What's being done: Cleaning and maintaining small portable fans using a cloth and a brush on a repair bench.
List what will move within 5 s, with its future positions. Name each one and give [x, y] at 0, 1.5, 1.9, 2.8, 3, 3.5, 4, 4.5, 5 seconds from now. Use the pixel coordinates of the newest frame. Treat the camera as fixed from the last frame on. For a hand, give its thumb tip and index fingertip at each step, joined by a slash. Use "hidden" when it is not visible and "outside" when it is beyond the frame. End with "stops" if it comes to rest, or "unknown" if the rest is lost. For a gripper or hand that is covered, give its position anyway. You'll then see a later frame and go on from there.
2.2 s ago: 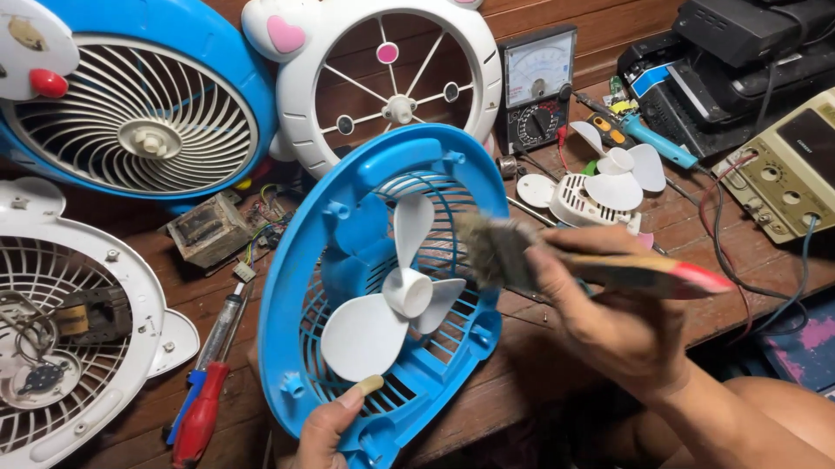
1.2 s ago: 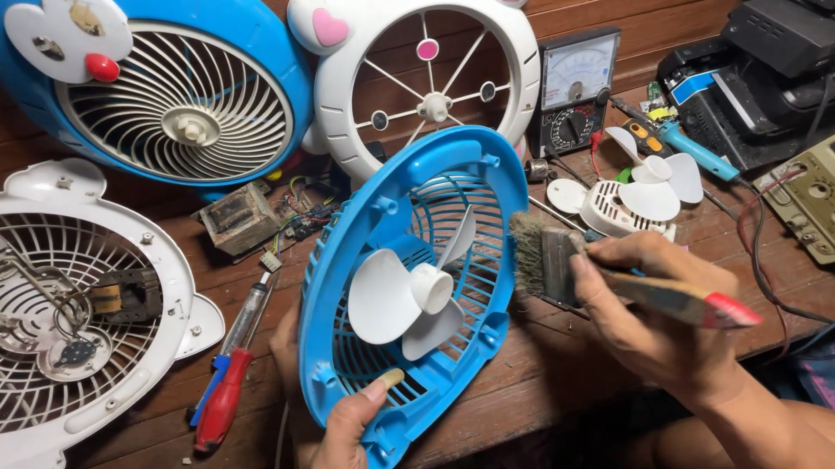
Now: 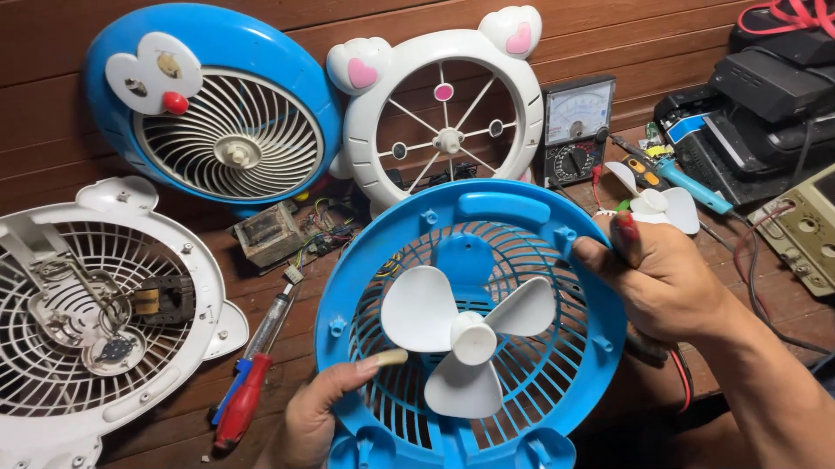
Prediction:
blue fan rear housing with white blades: [470, 332] [472, 334] [485, 353] [497, 359] [481, 349] [463, 334] [434, 319] [410, 302] [469, 337]
paintbrush with red-tipped handle: [626, 241] hidden [682, 203] [619, 268] [618, 261] [641, 254] [648, 256] [649, 278] [665, 221]
left hand: [361, 386]/[381, 369] [312, 316]/[310, 286] [326, 310]/[324, 280] [364, 326]/[356, 298] [353, 351]/[348, 321] [365, 358]/[359, 329] [349, 332]/[346, 305] [353, 350]/[349, 326] [362, 308]/[353, 288]

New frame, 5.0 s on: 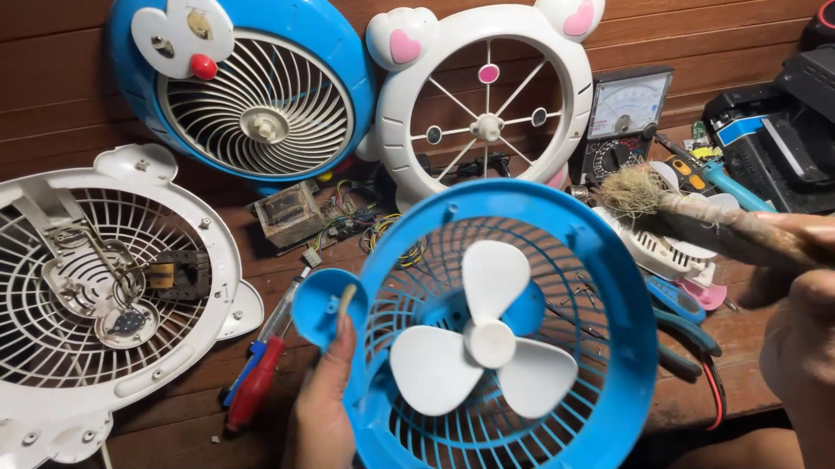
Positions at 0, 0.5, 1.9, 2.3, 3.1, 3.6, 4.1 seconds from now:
blue fan rear housing with white blades: [498, 336] [536, 362] [551, 364] [478, 326] hidden hidden [405, 298]
paintbrush with red-tipped handle: [724, 228] [612, 326] [604, 349] [741, 217] [588, 319] [663, 326] [699, 318]
left hand: [390, 298]/[375, 276] [407, 315]/[389, 292] [317, 332]/[330, 313] [273, 330]/[304, 304] unknown
right hand: [700, 323]/[689, 305] [591, 343]/[580, 312] [559, 365]/[549, 307] [678, 298]/[666, 258] [598, 335]/[572, 304] [705, 345]/[610, 303] [709, 338]/[638, 300]

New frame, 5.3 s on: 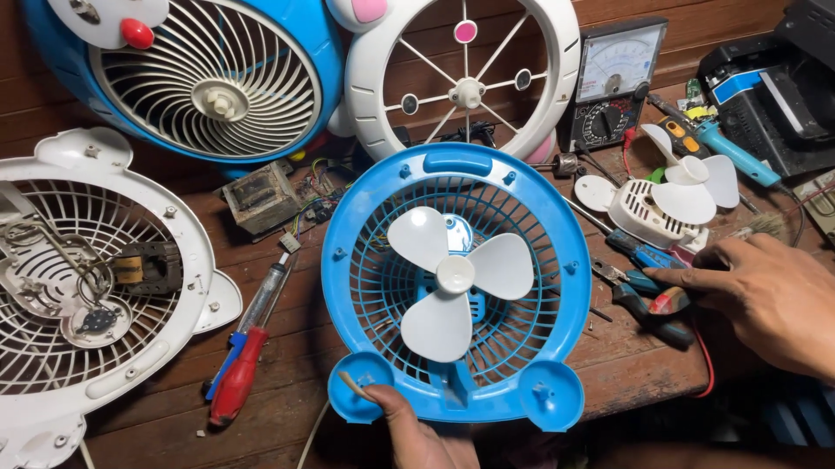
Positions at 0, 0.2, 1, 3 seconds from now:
paintbrush with red-tipped handle: [705, 276] [702, 274] [740, 253] hidden
left hand: [330, 455]/[384, 391] [316, 438]/[387, 393] [323, 418]/[381, 447] [235, 304]/[257, 296]
right hand: [680, 295]/[644, 256] [680, 292]/[647, 252] [619, 298]/[609, 227] [166, 76]/outside

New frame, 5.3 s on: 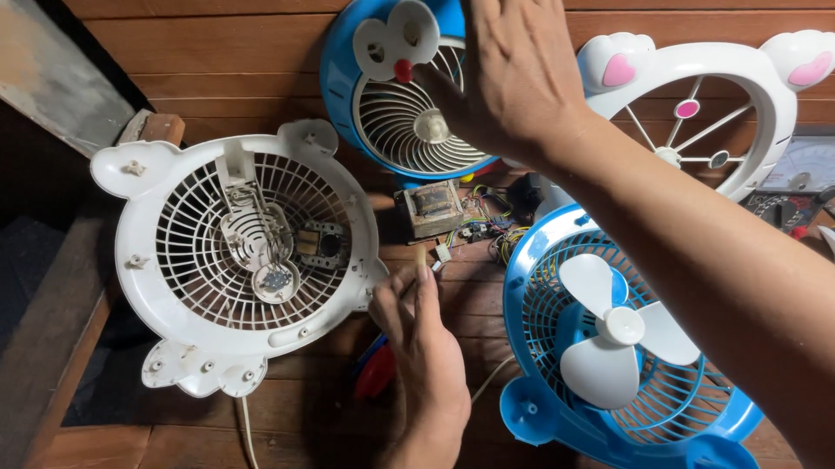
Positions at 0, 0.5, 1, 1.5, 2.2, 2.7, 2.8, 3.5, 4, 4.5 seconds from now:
blue fan rear housing with white blades: [626, 332] [626, 332] [626, 332] [626, 332] [626, 332] [626, 332] [631, 334] [631, 345] [596, 306] [595, 306]
blue Doraemon fan front cover: hidden [433, 90] [432, 74] [615, 248] outside [808, 317] [820, 315] outside outside [816, 317]
left hand: [419, 271]/[413, 255] [362, 81]/[306, 81] [335, 66]/[304, 86] [267, 331]/[311, 150] [678, 271]/[705, 212] [571, 269]/[508, 228] [553, 270]/[517, 252] [503, 277]/[497, 258] [472, 261]/[456, 235] [471, 266]/[461, 248]

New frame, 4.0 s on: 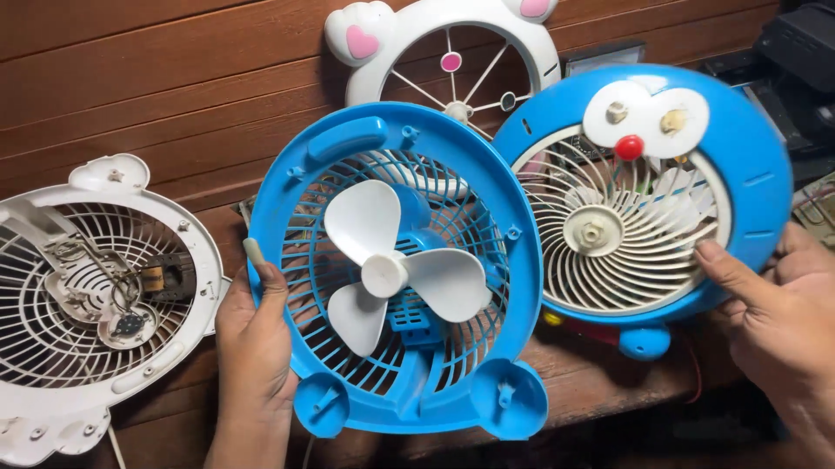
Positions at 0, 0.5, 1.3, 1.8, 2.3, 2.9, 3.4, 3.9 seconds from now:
blue fan rear housing with white blades: [394, 271] [396, 271] [400, 272] [404, 276] [409, 275] [411, 275] [379, 265] [315, 244]
blue Doraemon fan front cover: [633, 208] [598, 229] [582, 266] [565, 269] stops
small white plastic cap: [484, 268] [484, 268] [484, 268] [484, 268] [484, 268] [484, 268] [508, 264] hidden
left hand: [268, 258]/[269, 234] [272, 262]/[280, 245] [281, 262]/[287, 244] [282, 261]/[289, 247] [292, 279]/[298, 277] [299, 283]/[301, 281] [267, 271]/[272, 262] [184, 264]/[220, 265]
right hand: [703, 243]/[726, 221] [666, 243]/[675, 227] [640, 262]/[696, 230] [622, 284]/[663, 233] [476, 418]/[458, 355] [457, 384]/[462, 302] [506, 335]/[499, 307] [480, 365]/[466, 342]

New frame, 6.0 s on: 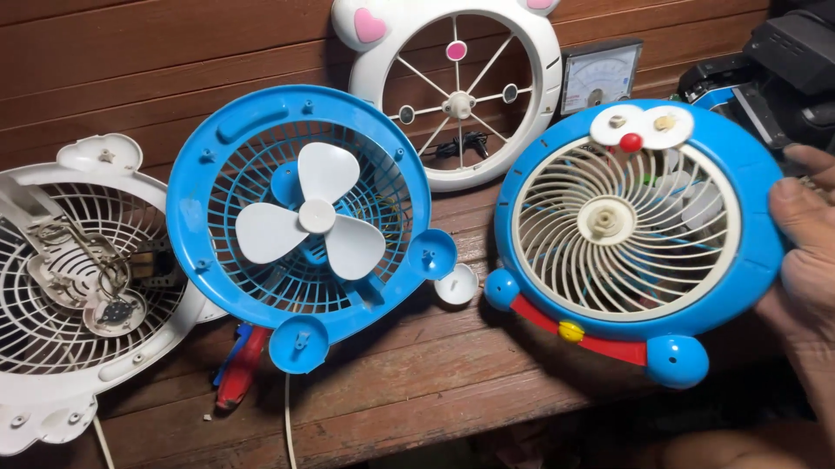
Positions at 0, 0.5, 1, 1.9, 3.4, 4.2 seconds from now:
paintbrush with red-tipped handle: hidden hidden [713, 255] [720, 263] [665, 273] [644, 254]
blue Doraemon fan front cover: [629, 224] [634, 245] [458, 235] [496, 266] [493, 265] [481, 249]
right hand: [776, 182]/[791, 151] [776, 178]/[785, 133] [715, 228]/[710, 206] [739, 285]/[726, 256] [668, 288]/[647, 253] [641, 271]/[585, 236]

